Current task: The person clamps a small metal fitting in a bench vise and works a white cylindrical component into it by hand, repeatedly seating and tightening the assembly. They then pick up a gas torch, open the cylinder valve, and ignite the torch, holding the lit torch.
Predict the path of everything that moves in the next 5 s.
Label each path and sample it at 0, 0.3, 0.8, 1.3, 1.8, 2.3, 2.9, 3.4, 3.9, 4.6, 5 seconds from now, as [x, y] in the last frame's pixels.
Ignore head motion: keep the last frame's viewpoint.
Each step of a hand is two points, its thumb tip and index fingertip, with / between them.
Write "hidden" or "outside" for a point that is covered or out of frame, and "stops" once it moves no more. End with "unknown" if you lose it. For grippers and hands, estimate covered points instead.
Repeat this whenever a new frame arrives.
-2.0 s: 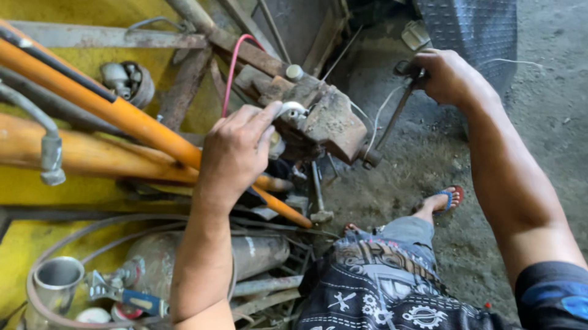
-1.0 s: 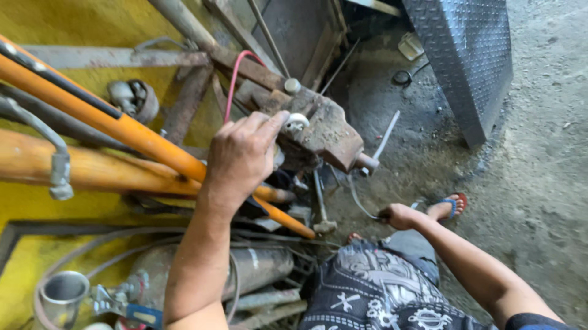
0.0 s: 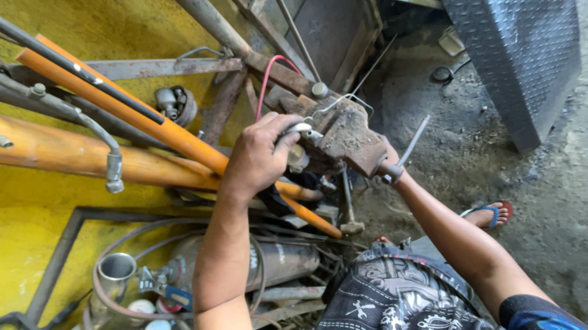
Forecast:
silver elbow hose fitting: [301, 128] [312, 134] [308, 162] [312, 162] [316, 149] [313, 156] stops
long thin metal wire: [354, 97] [361, 101] [363, 127] [368, 137] [329, 119] [326, 121] [330, 125] [373, 151] [377, 134] [379, 211] [392, 206]
left hand: [295, 134]/[300, 117] [311, 140]/[316, 123] [302, 160]/[303, 159] [309, 159]/[308, 157] [313, 146]/[307, 148] [309, 153]/[308, 150] [310, 158]/[310, 155] [303, 159]/[303, 153] [304, 162]/[304, 158] [303, 159]/[303, 155] [305, 157]/[305, 153]
right hand: [337, 148]/[353, 110] [371, 116]/[368, 109] [366, 170]/[362, 156] [372, 176]/[370, 177] [368, 178]/[363, 181] [364, 179]/[363, 187] [383, 216]/[379, 212] [388, 202]/[386, 197] [397, 182]/[396, 175] [376, 228]/[373, 222] [395, 230]/[400, 227]

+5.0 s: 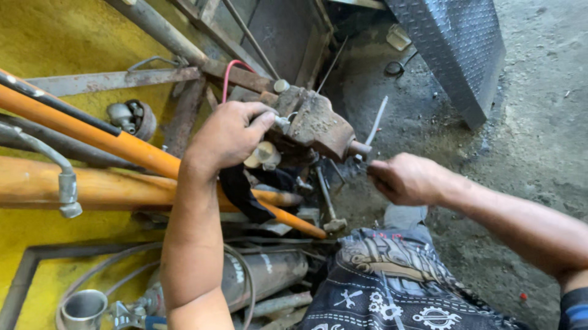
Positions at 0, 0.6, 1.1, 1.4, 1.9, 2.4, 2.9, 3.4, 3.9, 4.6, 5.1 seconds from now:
silver elbow hose fitting: [279, 120] [271, 100] [262, 94] [263, 110] [269, 99] [267, 117] [270, 112] [264, 120] [258, 129] [248, 121] [251, 120]
long thin metal wire: [364, 162] [355, 101] [352, 162] [339, 135] [352, 131] [345, 139] [354, 121] [324, 171] [348, 137] [340, 168] [340, 168]
left hand: [273, 117]/[273, 117] [262, 98]/[265, 99] [255, 92]/[258, 91] [256, 108]/[259, 106] [262, 101]/[265, 100] [259, 115]/[262, 113] [263, 113]/[265, 111] [256, 120]/[258, 118] [253, 127]/[254, 127] [248, 132]/[248, 113] [251, 127]/[248, 111]
right hand: [371, 183]/[375, 180] [372, 69]/[369, 68] [327, 214]/[329, 209] [375, 144]/[372, 128] [355, 128]/[346, 123] [373, 137]/[369, 139] [349, 108]/[349, 113] [315, 187]/[307, 196] [355, 118]/[337, 131] [311, 180]/[305, 160] [268, 120]/[254, 108]

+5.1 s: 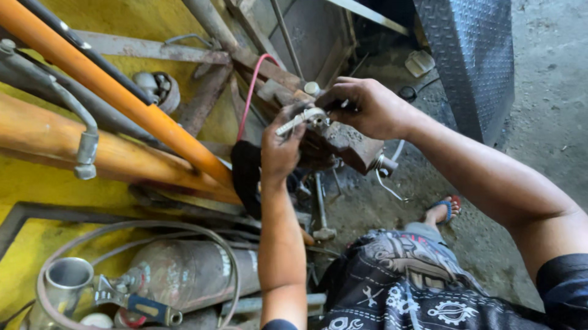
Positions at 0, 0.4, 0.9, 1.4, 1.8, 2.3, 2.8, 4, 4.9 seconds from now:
silver elbow hose fitting: [305, 116] [298, 118] [296, 113] [294, 118] [301, 120] [308, 117] [310, 116] [330, 111] [322, 116]
left hand: [304, 123]/[305, 107] [309, 118]/[309, 110] [309, 114]/[307, 108] [304, 115]/[303, 106] [299, 141]/[275, 112] [295, 134]/[289, 121] [298, 130]/[292, 118] [328, 124]/[329, 103] [301, 126]/[324, 107]
right hand: [332, 119]/[320, 106] [323, 119]/[313, 107] [321, 117]/[308, 103] [321, 123]/[310, 108] [330, 123]/[318, 107] [337, 114]/[315, 98] [334, 124]/[317, 119] [329, 119]/[318, 104] [332, 122]/[325, 114]

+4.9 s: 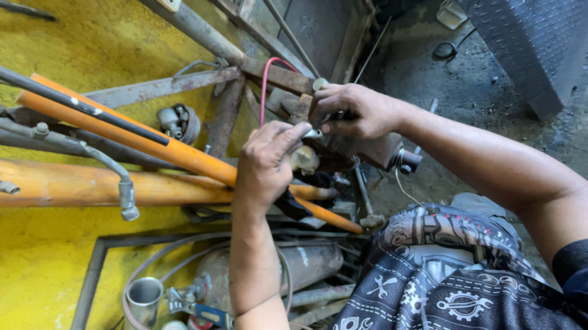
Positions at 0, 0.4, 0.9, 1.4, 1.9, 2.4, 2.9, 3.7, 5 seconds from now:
silver elbow hose fitting: [308, 134] [309, 137] [309, 134] [302, 137] [303, 136] [304, 139] [302, 138] [299, 148] [300, 131]
long thin metal wire: [398, 177] [398, 177] [398, 177] [308, 125] [306, 127] [305, 128] [305, 126] [318, 121] [305, 121]
left hand: [289, 148]/[307, 125] [299, 148]/[305, 130] [304, 144]/[304, 126] [305, 152]/[297, 124] [277, 160]/[288, 139] [291, 162]/[293, 135] [287, 166]/[279, 132] [323, 131]/[313, 134] [324, 137]/[319, 129]
right hand: [325, 134]/[316, 127] [328, 133]/[318, 126] [326, 135]/[318, 127] [323, 145]/[316, 130] [324, 145]/[314, 131] [322, 146]/[313, 132] [324, 146]/[313, 131] [327, 127]/[315, 112] [328, 116]/[302, 114]

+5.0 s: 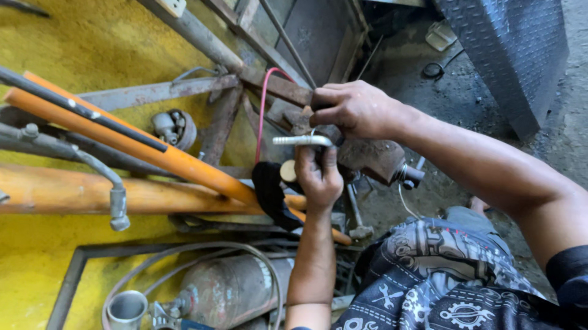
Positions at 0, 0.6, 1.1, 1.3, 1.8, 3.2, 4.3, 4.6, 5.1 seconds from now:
silver elbow hose fitting: [307, 140] [309, 147] [306, 148] [306, 150] [306, 153] [308, 151] [330, 153] [333, 148] [326, 149]
long thin metal wire: [313, 130] [322, 125] [332, 125] [317, 130] [314, 138] [305, 142] [408, 202] stops
left hand: [331, 147]/[327, 138] [303, 166]/[291, 144] [290, 155]/[285, 149] [292, 156]/[286, 151] [291, 157]/[285, 152] [287, 160]/[284, 153] [317, 159]/[325, 144] [313, 153]/[328, 137] [326, 160]/[322, 136]
right hand: [337, 127]/[312, 123] [337, 147]/[330, 136] [346, 123]/[333, 109] [326, 126]/[325, 115] [312, 129]/[321, 119] [308, 135]/[317, 123] [324, 137]/[323, 124] [325, 131]/[323, 121] [324, 129]/[324, 123]

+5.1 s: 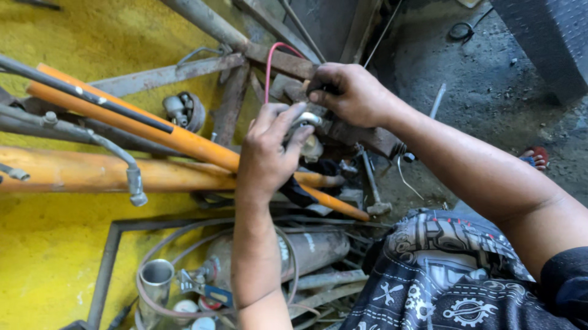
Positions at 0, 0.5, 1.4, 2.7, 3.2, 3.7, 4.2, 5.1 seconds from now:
long thin metal wire: [401, 171] [401, 170] [403, 172] [315, 100] [309, 108] [309, 105] [329, 96] [322, 98]
left hand: [309, 130]/[303, 105] [317, 129]/[316, 111] [317, 122]/[314, 110] [293, 139]/[288, 122] [297, 130]/[294, 114] [290, 130]/[287, 112] [293, 134]/[286, 113] [306, 126]/[302, 110]
right hand: [312, 99]/[313, 93] [313, 101]/[314, 93] [314, 100]/[316, 93] [322, 104]/[305, 94] [316, 112]/[311, 101] [319, 101]/[310, 95] [356, 78]/[355, 65] [339, 103]/[317, 89]

